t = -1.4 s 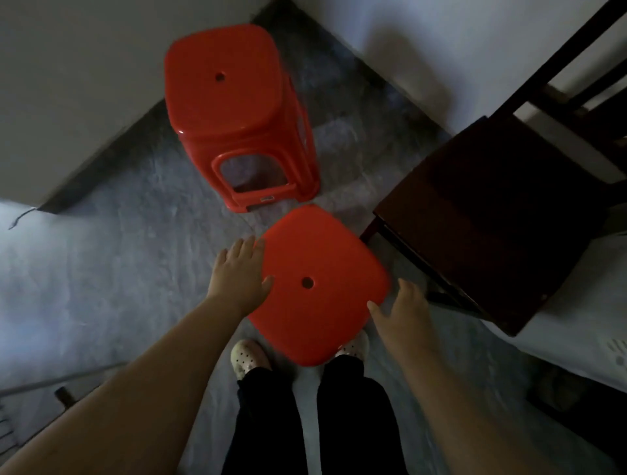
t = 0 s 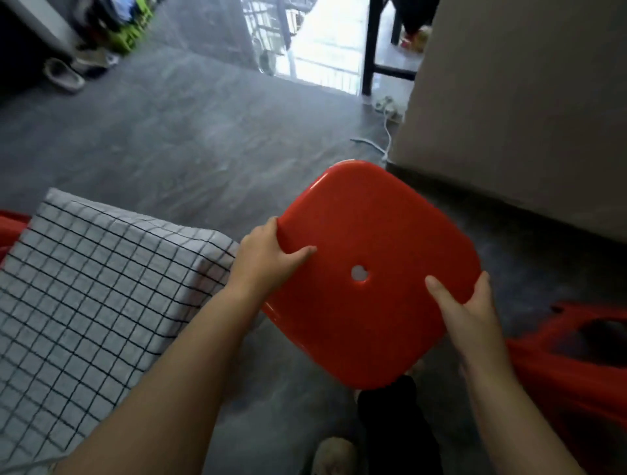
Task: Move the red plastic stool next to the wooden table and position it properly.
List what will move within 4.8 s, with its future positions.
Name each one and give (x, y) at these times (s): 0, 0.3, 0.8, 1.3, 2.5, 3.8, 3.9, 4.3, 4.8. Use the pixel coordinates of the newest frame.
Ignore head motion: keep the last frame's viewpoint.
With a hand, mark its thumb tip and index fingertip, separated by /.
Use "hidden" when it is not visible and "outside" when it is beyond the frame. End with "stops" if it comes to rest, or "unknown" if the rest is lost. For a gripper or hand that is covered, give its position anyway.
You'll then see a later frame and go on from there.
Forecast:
red plastic stool: (364, 274) (316, 189) (227, 155) (183, 142) (228, 291) stops
red plastic stool: (573, 377) (573, 377) (573, 377) (573, 377) (573, 377) (604, 414) (609, 415) (547, 387) (433, 334)
left hand: (318, 245)/(290, 234) (267, 138)/(253, 143) (164, 99)/(159, 104) (134, 110)/(111, 104) outside outside outside (604, 386)/(576, 315) (419, 369)/(393, 292)
right hand: (426, 273)/(472, 257) (357, 155)/(400, 149) (239, 99)/(279, 101) (169, 96)/(213, 99) outside outside outside outside (476, 359)/(552, 354)

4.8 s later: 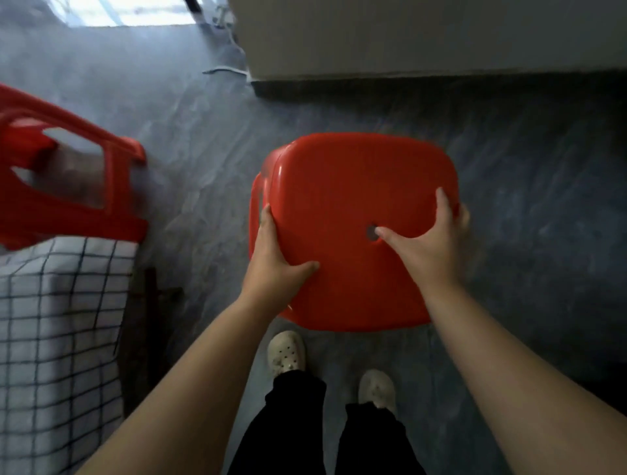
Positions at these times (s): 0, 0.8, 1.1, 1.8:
red plastic stool: (364, 231) outside outside outside
left hand: (324, 261)/(272, 197) outside outside (176, 469)/(163, 412)
right hand: (378, 224)/(444, 185) outside/(353, 474) outside (245, 468)/(287, 414)

